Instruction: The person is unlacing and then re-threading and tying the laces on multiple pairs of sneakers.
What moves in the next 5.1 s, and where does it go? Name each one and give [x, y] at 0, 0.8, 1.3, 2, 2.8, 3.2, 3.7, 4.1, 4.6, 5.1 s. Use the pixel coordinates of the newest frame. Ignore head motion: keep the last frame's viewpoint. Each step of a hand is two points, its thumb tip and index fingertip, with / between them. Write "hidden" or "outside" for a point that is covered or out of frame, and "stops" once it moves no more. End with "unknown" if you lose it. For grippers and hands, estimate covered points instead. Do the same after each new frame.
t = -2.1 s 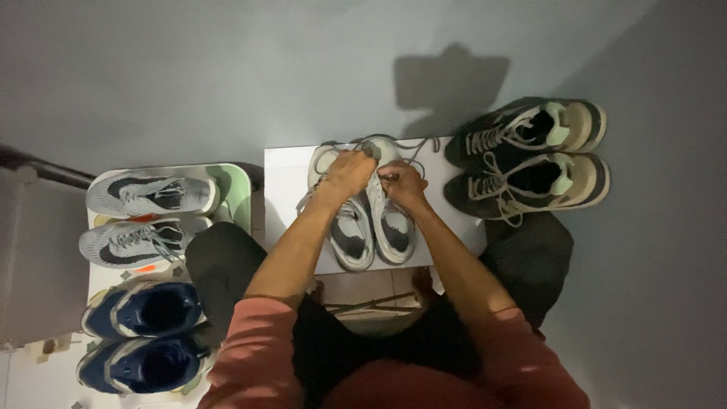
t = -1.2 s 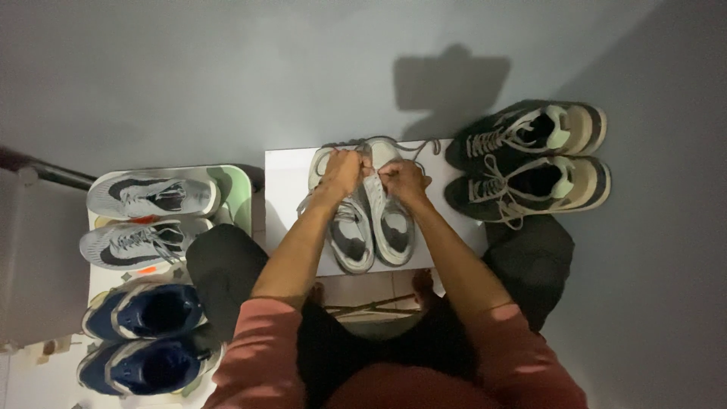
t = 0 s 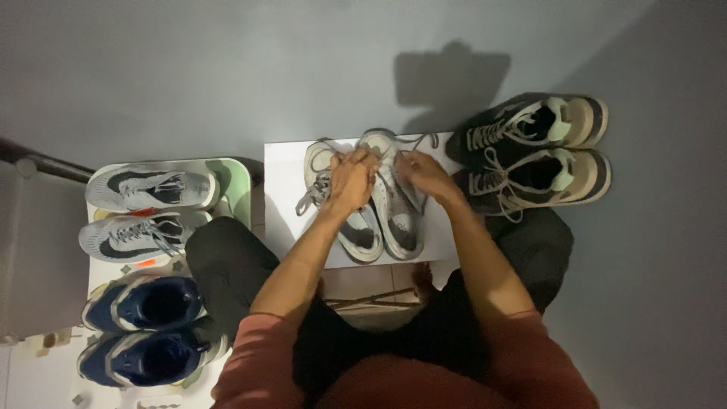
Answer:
grey shoelace: [390, 168] [388, 178] [395, 178] [390, 183] [392, 173] [397, 167] [395, 167] [402, 159] [396, 165] [393, 162]
left hand: [376, 168]/[376, 170] [395, 213]/[400, 214] [382, 191]/[373, 201] [383, 205]/[385, 206] [388, 189]/[378, 191] [382, 167]/[375, 173] [386, 181]/[379, 165] [388, 168]/[388, 169] [382, 151]/[389, 166] [375, 159]/[379, 167]
right hand: [397, 161]/[400, 162] [395, 175]/[398, 168] [399, 222]/[415, 196] [392, 176]/[386, 182] [390, 181]/[401, 182] [394, 175]/[400, 167] [395, 179]/[403, 161] [406, 176]/[409, 155] [399, 161]/[405, 158] [405, 154]/[409, 159]

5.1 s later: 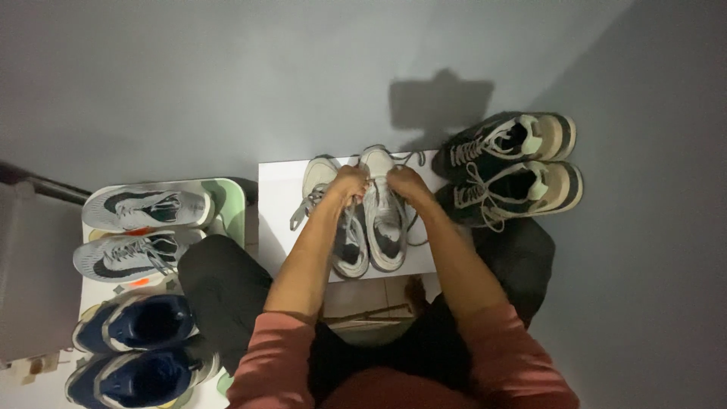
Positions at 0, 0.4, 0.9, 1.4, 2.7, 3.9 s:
left hand: [365, 176]/[369, 184] [369, 182]/[361, 182] [369, 182]/[364, 186] [358, 181]/[361, 184] [361, 197]/[355, 199] [356, 181]/[354, 174]
right hand: [392, 170]/[396, 175] [376, 178]/[389, 179] [386, 175]/[384, 185] [382, 180]/[382, 185] [390, 193]/[398, 198] [386, 172]/[389, 179]

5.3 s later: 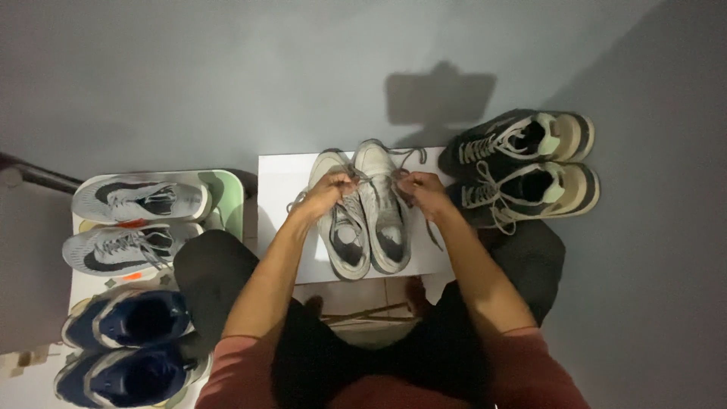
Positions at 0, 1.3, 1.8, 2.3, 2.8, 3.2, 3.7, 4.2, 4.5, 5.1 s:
left hand: [353, 189]/[356, 190] [364, 186]/[363, 171] [366, 187]/[361, 193] [353, 186]/[347, 199] [351, 187]/[342, 196] [357, 188]/[347, 196] [353, 200]/[347, 204] [370, 186]/[361, 192] [370, 194]/[358, 195] [363, 180]/[355, 188]

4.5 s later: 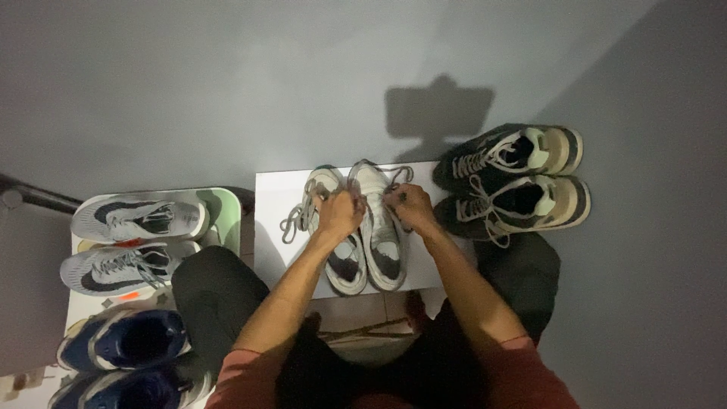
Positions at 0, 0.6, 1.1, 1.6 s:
left hand: [364, 210]/[353, 211] [357, 196]/[350, 204] [356, 197]/[351, 205] [352, 201]/[343, 207]

